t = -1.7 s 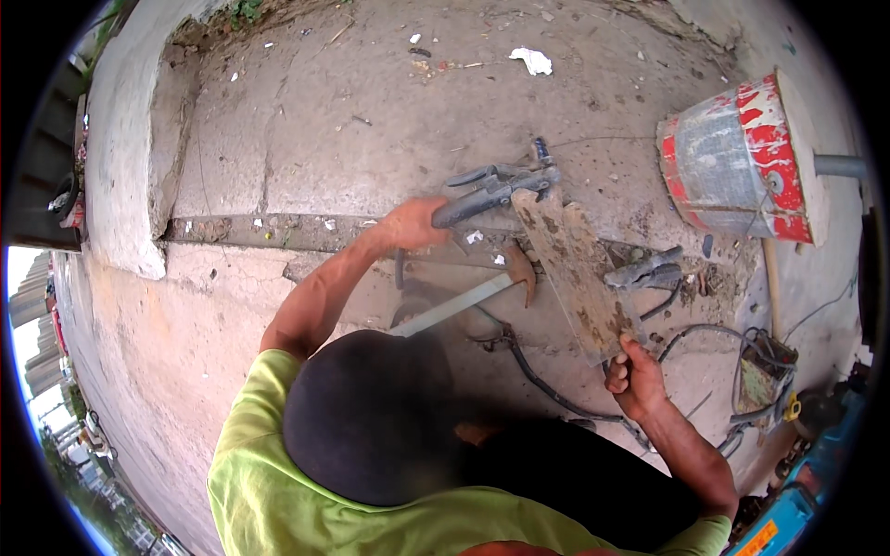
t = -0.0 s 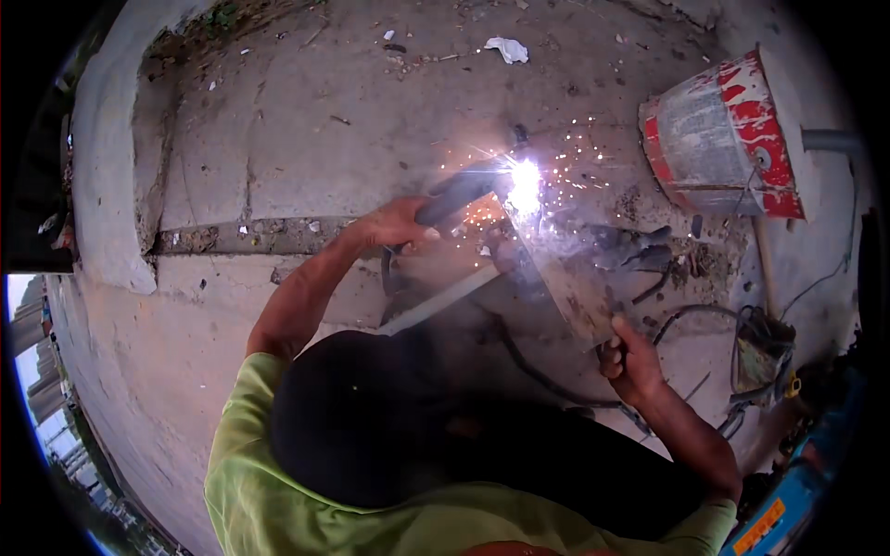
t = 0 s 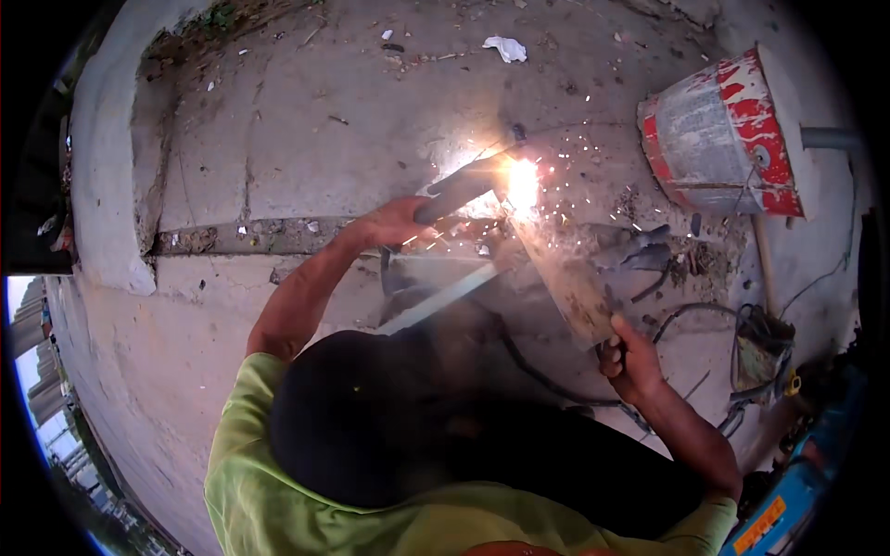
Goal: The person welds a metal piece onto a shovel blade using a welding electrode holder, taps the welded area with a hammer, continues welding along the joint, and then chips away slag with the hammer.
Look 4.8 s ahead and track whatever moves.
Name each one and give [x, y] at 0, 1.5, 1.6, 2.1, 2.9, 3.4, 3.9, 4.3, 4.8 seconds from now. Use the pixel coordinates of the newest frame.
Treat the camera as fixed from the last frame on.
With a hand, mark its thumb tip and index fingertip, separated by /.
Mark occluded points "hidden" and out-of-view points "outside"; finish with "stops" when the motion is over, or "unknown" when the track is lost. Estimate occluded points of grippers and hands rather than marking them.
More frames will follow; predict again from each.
rusty shovel blade: [565, 271] [559, 267] [559, 259] [564, 264] [558, 258] stops
left hand: [437, 235]/[440, 220] [432, 233]/[435, 220] [434, 234]/[435, 219] [431, 231]/[436, 219] [435, 233]/[432, 224] [435, 232]/[432, 221] [434, 229]/[431, 217] [431, 229]/[429, 218] [426, 218]/[424, 201]

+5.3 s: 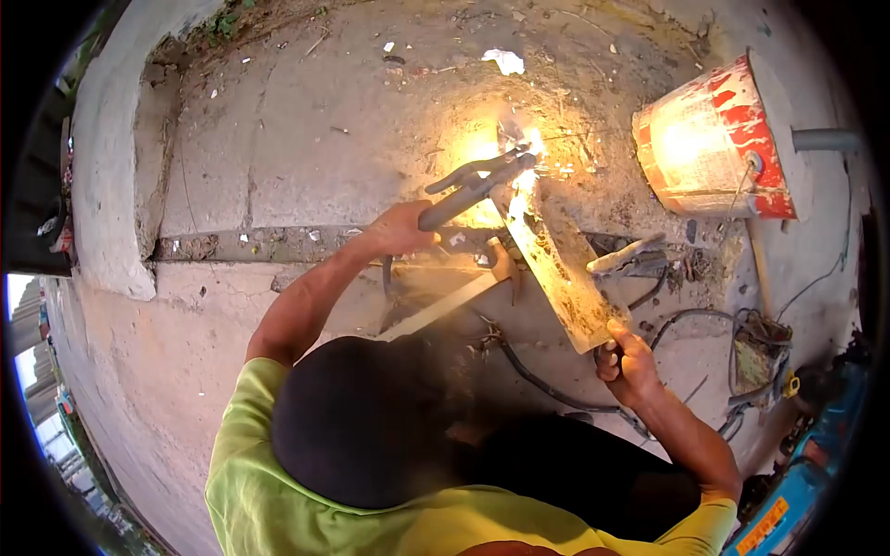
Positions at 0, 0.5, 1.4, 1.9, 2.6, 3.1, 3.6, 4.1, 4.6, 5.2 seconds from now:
black welding electrode holder: [471, 190] [451, 182] [369, 184] stops
rusty shovel blade: [558, 264] [552, 266] [528, 272] [530, 274] [527, 272] [527, 272] [522, 266] [529, 263] [550, 255] [549, 256]
grey welding ground clamp: [629, 257] [629, 257] [629, 257] [629, 257] [621, 275] [612, 272] [626, 272] [628, 281] [616, 305] [619, 323]
left hand: [431, 237]/[431, 216] [433, 238]/[428, 228] [372, 234]/[356, 219] [445, 312]/[439, 286] [445, 311]/[442, 287] [443, 311]/[440, 286] [438, 314]/[438, 289] [444, 318]/[441, 304] [472, 348]/[467, 341] [487, 319]/[485, 327]
right hand: [614, 329]/[613, 343] [607, 327]/[606, 346] [558, 347]/[554, 359] [572, 332]/[568, 342] [613, 286]/[616, 248] [618, 283]/[616, 251] [612, 295]/[606, 265] [608, 299]/[617, 279] [616, 335]/[620, 306] [615, 347]/[618, 321]

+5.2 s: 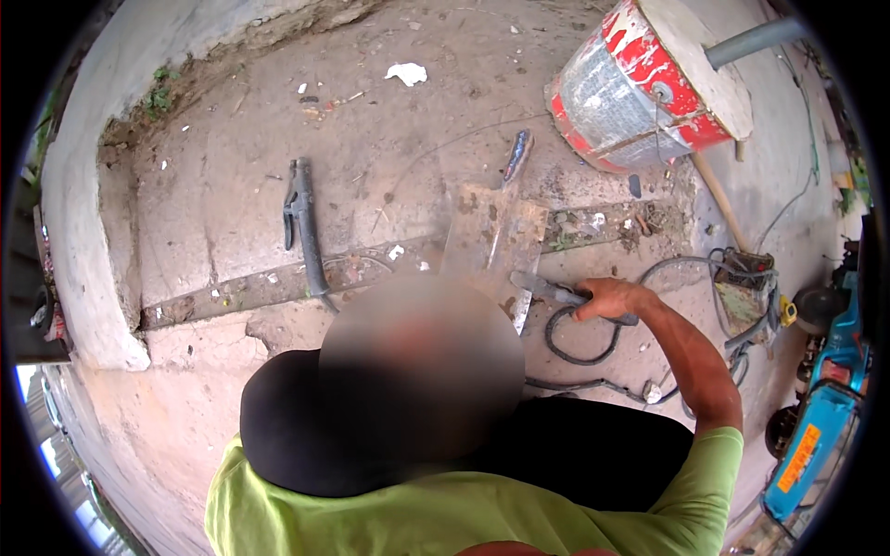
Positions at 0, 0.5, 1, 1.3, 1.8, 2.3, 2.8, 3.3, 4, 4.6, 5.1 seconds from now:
rusty shovel blade: [492, 247] [495, 214] [502, 255] [501, 248] [509, 248] [515, 242] [518, 231] [461, 250] [463, 265] [465, 276] [463, 277]
grey welding ground clamp: [570, 297] [602, 278] [629, 259] [586, 247] stops
left hand: [443, 320]/[445, 329] [451, 313]/[452, 331] [436, 298]/[441, 314] [446, 301]/[455, 319] [454, 306]/[465, 328] [454, 323]/[460, 338] [451, 326]/[457, 338] [448, 317]/[455, 323] [447, 344]/[447, 355] stops
right hand: [579, 322]/[581, 295] [594, 322]/[599, 301] [626, 268]/[649, 245] [568, 280]/[572, 294] [533, 286]/[549, 305] [547, 288]/[570, 296] [555, 280]/[574, 283] [511, 351]/[520, 329] [532, 282]/[537, 263] [524, 271]/[528, 247] [520, 268]/[525, 259]

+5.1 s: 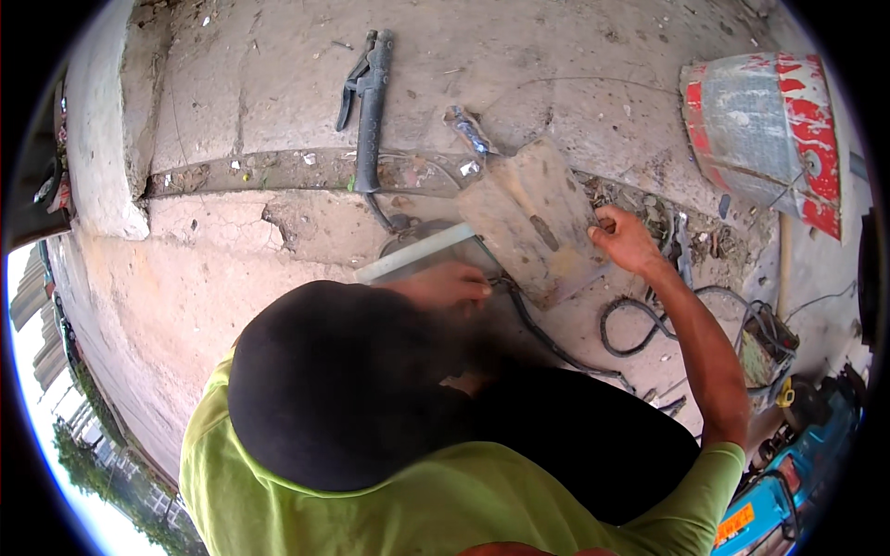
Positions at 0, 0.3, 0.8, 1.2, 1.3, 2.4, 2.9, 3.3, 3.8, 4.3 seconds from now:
rusty shovel blade: [530, 220] [530, 219] [544, 202] [594, 226] [597, 228] [600, 222] [598, 222] [597, 221] [597, 227] [594, 232]
claw hammer with pale handle: [431, 245] [431, 245] hidden hidden hidden [495, 180] [524, 153] [518, 174] [517, 172] [508, 170]
left hand: [490, 292]/[484, 300] [488, 292]/[483, 300] [486, 294]/[486, 294] [461, 262]/[461, 238] [462, 262]/[463, 236] [479, 213]/[490, 204] [519, 174]/[513, 175] [512, 187]/[502, 185] [512, 192]/[500, 190] [498, 192]/[490, 203]
right hand: [591, 232]/[597, 223] [591, 232]/[603, 229] [587, 224]/[605, 240] [649, 228]/[646, 243] [653, 231]/[650, 243] [654, 226]/[657, 245] [651, 225]/[654, 245] [648, 226]/[651, 245] [648, 227]/[651, 247] [646, 227]/[643, 242]

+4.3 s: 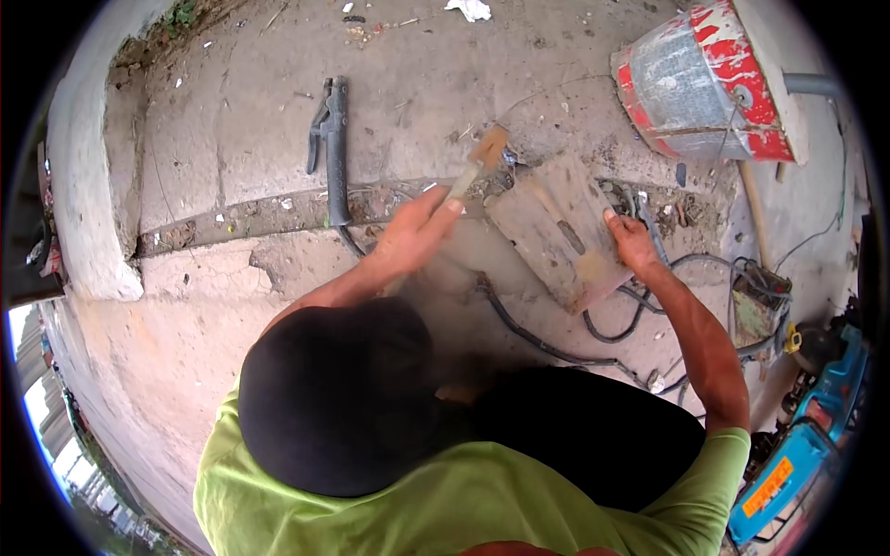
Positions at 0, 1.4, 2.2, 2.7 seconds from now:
claw hammer with pale handle: [463, 182] [462, 173] [448, 181] [388, 182]
left hand: [457, 203]/[453, 216] [458, 176]/[464, 192] [444, 185]/[451, 203] [396, 198]/[391, 200]
right hand: [608, 213]/[609, 229] [613, 210]/[608, 230] [606, 214]/[609, 234] [585, 221]/[593, 235]

